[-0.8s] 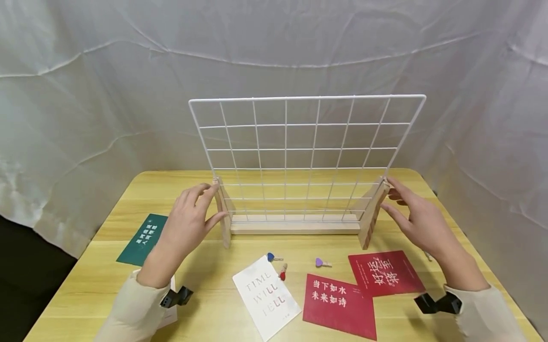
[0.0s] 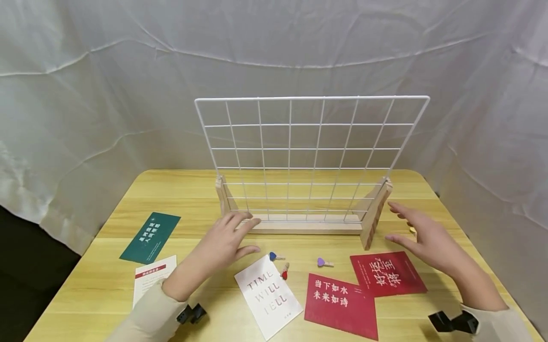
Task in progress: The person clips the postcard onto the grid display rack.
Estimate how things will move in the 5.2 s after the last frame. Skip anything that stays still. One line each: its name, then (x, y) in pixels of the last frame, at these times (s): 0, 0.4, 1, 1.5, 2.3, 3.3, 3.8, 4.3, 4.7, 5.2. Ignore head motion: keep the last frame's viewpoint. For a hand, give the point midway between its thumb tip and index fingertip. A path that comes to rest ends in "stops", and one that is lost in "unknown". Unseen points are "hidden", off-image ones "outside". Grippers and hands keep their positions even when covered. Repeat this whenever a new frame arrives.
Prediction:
red portrait postcard reading 好运将至: (388, 273) (388, 273) (388, 273) (388, 276) (389, 275) (390, 273) (391, 269) (391, 265) (391, 261) (389, 254)
dark blue heart clip: (276, 256) (276, 256) (276, 256) (276, 256) (276, 258) (276, 257) (275, 249) (274, 242) (278, 238) (280, 231)
left hand: (262, 235) (274, 244) (281, 254) (277, 254) (276, 258) (276, 256) (275, 250) (277, 240) (281, 239) (283, 232)
right hand: (388, 220) (392, 247) (396, 262) (396, 269) (398, 270) (399, 269) (398, 266) (400, 258) (401, 252) (408, 244)

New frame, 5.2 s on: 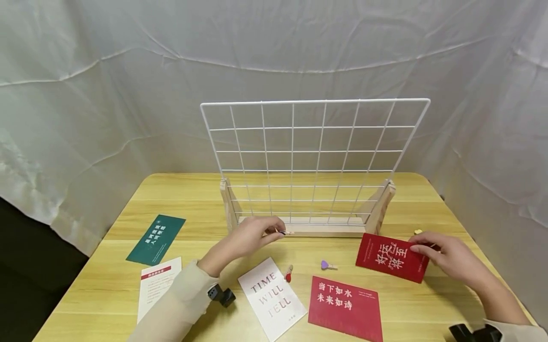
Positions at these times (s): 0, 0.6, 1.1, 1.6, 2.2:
red portrait postcard reading 好运将至: (393, 256) (387, 237) (386, 225) (382, 210) (378, 196)
dark blue heart clip: (283, 233) (286, 221) (293, 204) (305, 184) (319, 159)
left hand: (286, 234) (288, 221) (293, 206) (305, 183) (319, 157)
right hand: (411, 246) (412, 236) (413, 228) (409, 218) (404, 207)

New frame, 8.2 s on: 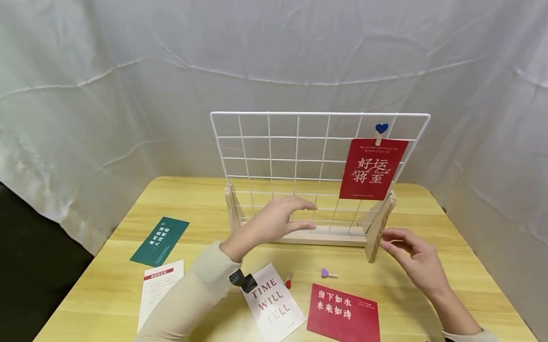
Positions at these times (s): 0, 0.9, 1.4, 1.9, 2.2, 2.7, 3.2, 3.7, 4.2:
purple heart clip: (327, 274) (327, 274) (327, 274) (327, 274) (328, 274) (327, 273) (323, 266) (320, 260) (316, 255)
left hand: (317, 217) (323, 251) (326, 263) (330, 274) (329, 276) (327, 274) (324, 267) (321, 262) (317, 257)
right hand: (384, 238) (359, 285) (352, 303) (350, 311) (349, 311) (349, 310) (347, 306) (331, 306) (332, 308)

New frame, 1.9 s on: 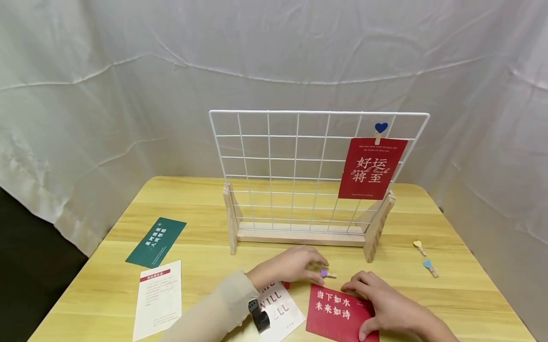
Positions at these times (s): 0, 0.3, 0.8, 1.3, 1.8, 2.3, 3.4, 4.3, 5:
red landscape postcard reading 当下如水 未来如诗: (342, 315) (343, 315) (342, 313) (344, 311) (342, 310) (342, 309) (343, 289) (348, 275) (347, 259)
purple heart clip: (326, 274) (326, 274) (325, 273) (322, 266) (319, 260) (315, 256) (306, 242) (302, 232) (293, 216)
left hand: (328, 274) (327, 276) (326, 274) (323, 267) (320, 262) (316, 257) (307, 246) (301, 235) (292, 215)
right hand: (349, 311) (348, 311) (348, 310) (346, 306) (330, 307) (331, 308) (334, 275) (345, 258) (349, 250)

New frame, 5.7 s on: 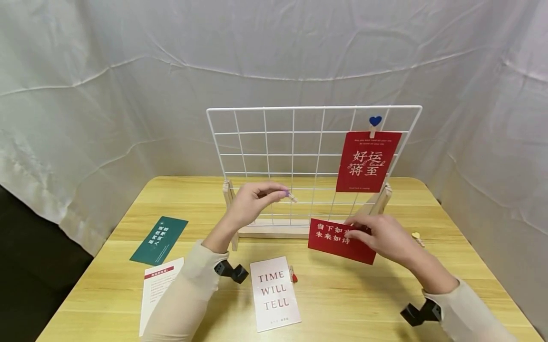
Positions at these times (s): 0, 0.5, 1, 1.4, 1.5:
red landscape postcard reading 当下如水 未来如诗: (342, 240) (339, 229) (333, 215) (327, 200) (325, 197)
purple heart clip: (289, 195) (288, 179) (292, 164) (296, 158) (297, 157)
left hand: (288, 193) (286, 177) (291, 163) (296, 156) (296, 154)
right hand: (347, 232) (345, 221) (341, 206) (336, 193) (335, 190)

